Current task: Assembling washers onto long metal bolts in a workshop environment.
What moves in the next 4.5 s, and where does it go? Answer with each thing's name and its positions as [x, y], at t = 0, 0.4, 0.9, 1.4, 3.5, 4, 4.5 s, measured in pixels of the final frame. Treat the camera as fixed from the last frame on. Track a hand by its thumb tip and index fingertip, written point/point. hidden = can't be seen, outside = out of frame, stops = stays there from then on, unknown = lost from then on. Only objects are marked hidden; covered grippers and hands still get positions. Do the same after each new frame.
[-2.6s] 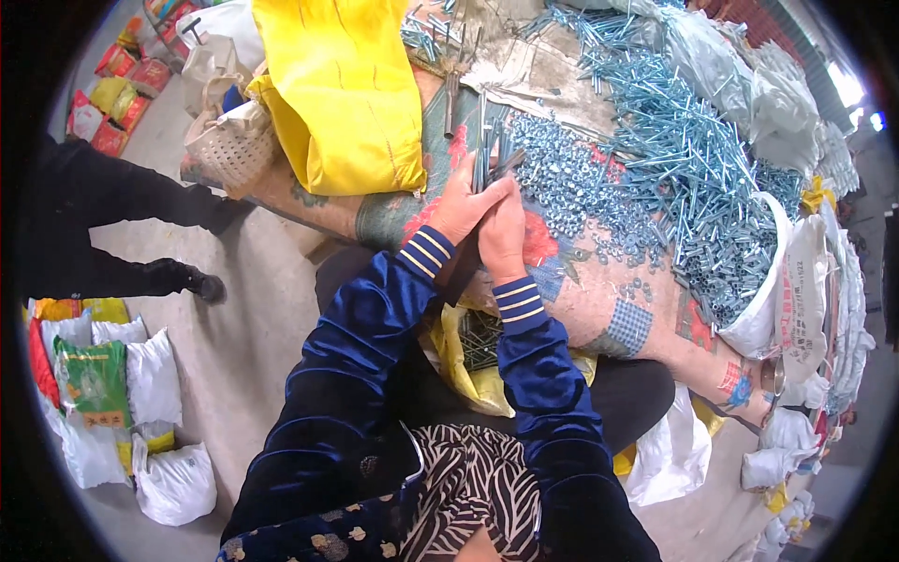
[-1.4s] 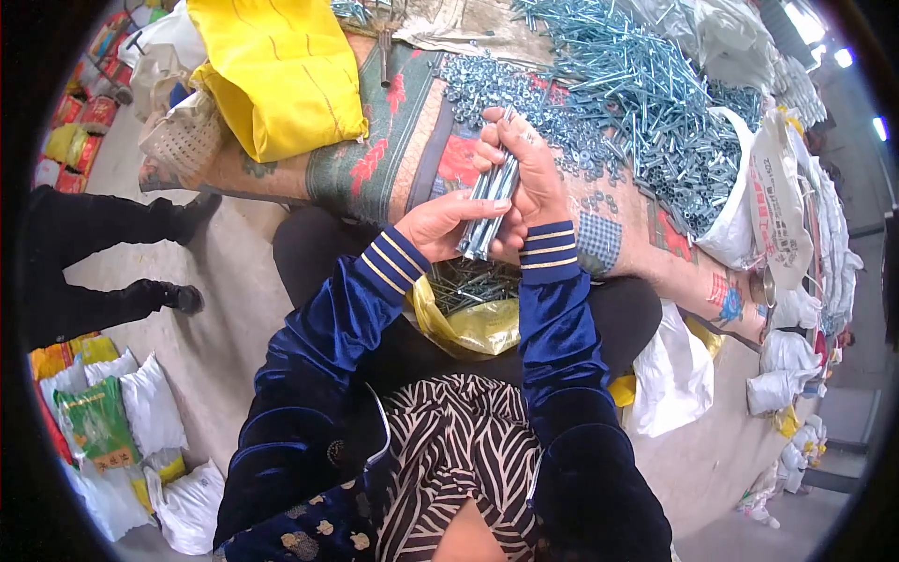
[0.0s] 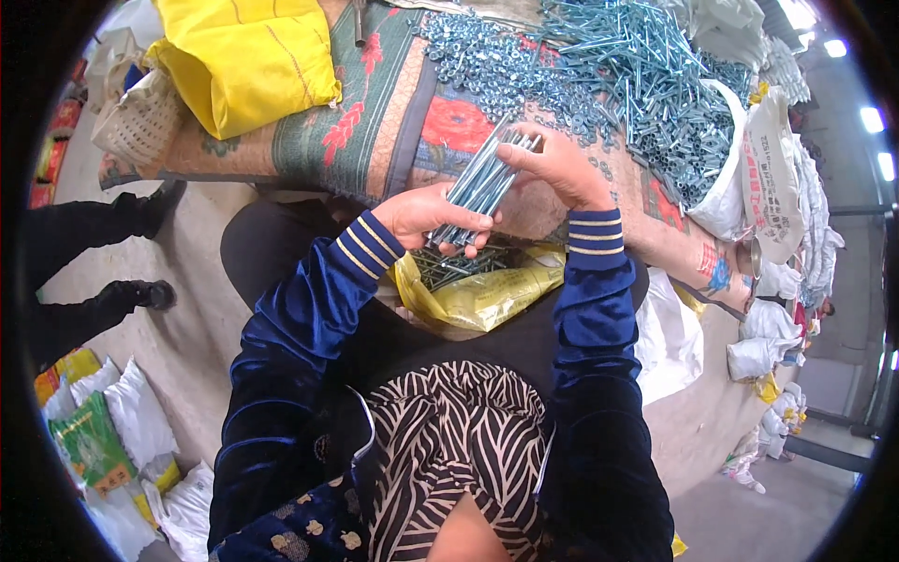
bundle of long metal bolts: [478, 190] [478, 189] [473, 191] [473, 188] [448, 185] [430, 170] [415, 166]
long metal bolt: hidden hidden hidden hidden [502, 196] [489, 164] [477, 155]
short metal sleeve: hidden hidden hidden hidden [542, 168] [466, 189] [450, 184]
left hand: [491, 222]/[498, 220] [487, 229]/[494, 229] [482, 234]/[473, 225] [480, 235]/[482, 230] [460, 234]/[466, 224] [451, 203]/[455, 196] [443, 195]/[444, 187]
right hand: [514, 133]/[508, 130] [513, 160]/[503, 145] [496, 163]/[486, 145] [501, 142]/[495, 129] [549, 168]/[546, 140] [555, 140]/[550, 139] [550, 131]/[551, 119]

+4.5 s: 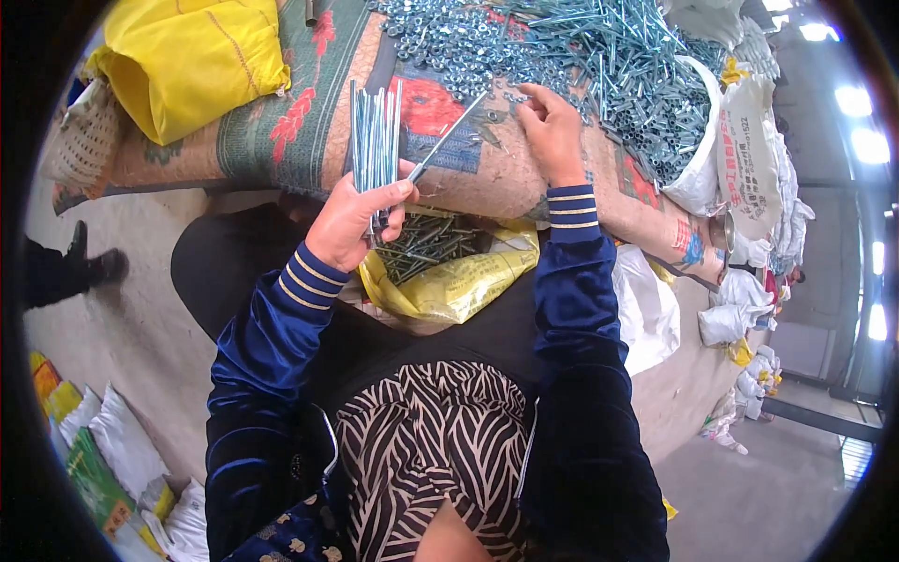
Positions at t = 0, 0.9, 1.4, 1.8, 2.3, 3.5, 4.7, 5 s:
bundle of long metal bolts: [375, 155] [380, 159] [357, 149] [373, 151] [399, 144] stops
long metal bolt: [444, 139] [449, 152] [430, 130] [449, 147] [470, 156] [468, 154] [468, 152] [471, 160]
short metal sleeve: [416, 173] [419, 181] [403, 161] [416, 176] [432, 179] [432, 177] [432, 176] [430, 184]
small metal washer: [520, 98] [493, 115] [419, 139] [434, 160] [456, 162] [442, 169] [441, 168] hidden
small metal nut: hidden hidden hidden [498, 108] [462, 160] [455, 160] [447, 163] hidden
left hand: [408, 186]/[408, 176] [410, 191]/[409, 185] [394, 175]/[394, 167] [404, 187]/[404, 179] [425, 191]/[423, 177] [426, 189]/[424, 176] [425, 192]/[420, 177] [422, 199]/[417, 185]
right hand: [521, 109]/[522, 96] [502, 111]/[495, 98] [468, 96]/[468, 87] [503, 111]/[503, 98] [468, 143]/[466, 151] [474, 144]/[477, 140] [468, 141]/[466, 130] [441, 179]/[443, 172]

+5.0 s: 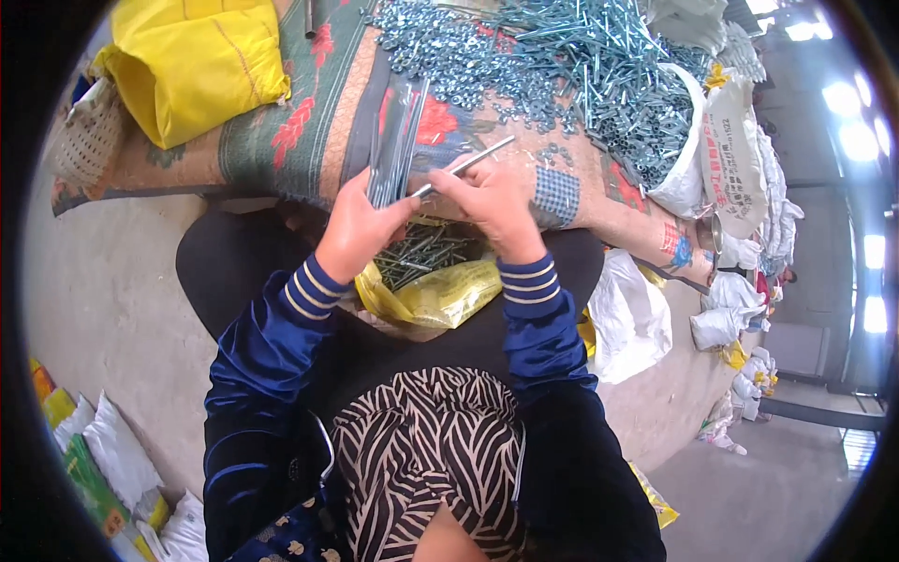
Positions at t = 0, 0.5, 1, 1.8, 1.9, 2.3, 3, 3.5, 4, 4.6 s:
bundle of long metal bolts: [395, 150] [404, 155] [402, 169] [419, 192] [419, 192] [426, 193] [393, 170] [380, 159] [376, 159] [393, 170]
long metal bolt: hidden hidden hidden [456, 185] [457, 185] [461, 198] [466, 174] [439, 134] [438, 143] [456, 161]
short metal sleeve: hidden hidden hidden [522, 135] [499, 151] [505, 146] [435, 194] [420, 160] [415, 170] [429, 187]
left hand: [416, 204]/[412, 190] [424, 210]/[428, 192] [418, 199]/[414, 200] [429, 229]/[430, 229] [431, 230]/[432, 229] [429, 240]/[429, 239] [414, 203]/[420, 196] [406, 182]/[413, 174] [404, 187]/[401, 179] [416, 201]/[417, 193]
right hand: [435, 185]/[437, 179] [444, 185]/[443, 179] [591, 117]/[593, 110] [523, 149]/[517, 133] [504, 168]/[507, 155] [514, 150]/[513, 135] [441, 223]/[430, 190] [555, 152]/[562, 145] [530, 122]/[534, 119] [504, 128]/[501, 114]

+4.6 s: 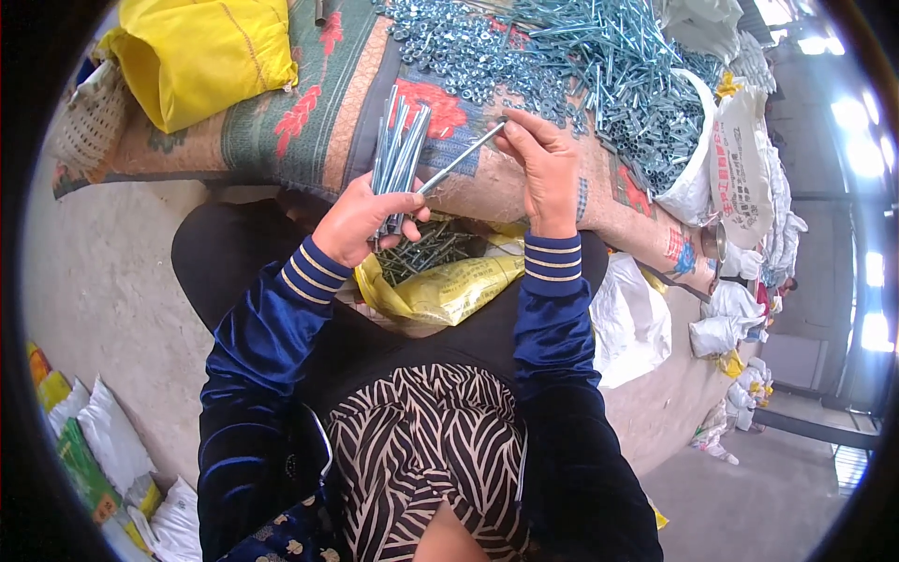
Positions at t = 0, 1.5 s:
small metal washer: [503, 124] [452, 165]
right hand: [512, 126]/[509, 112] [477, 137]/[459, 140]

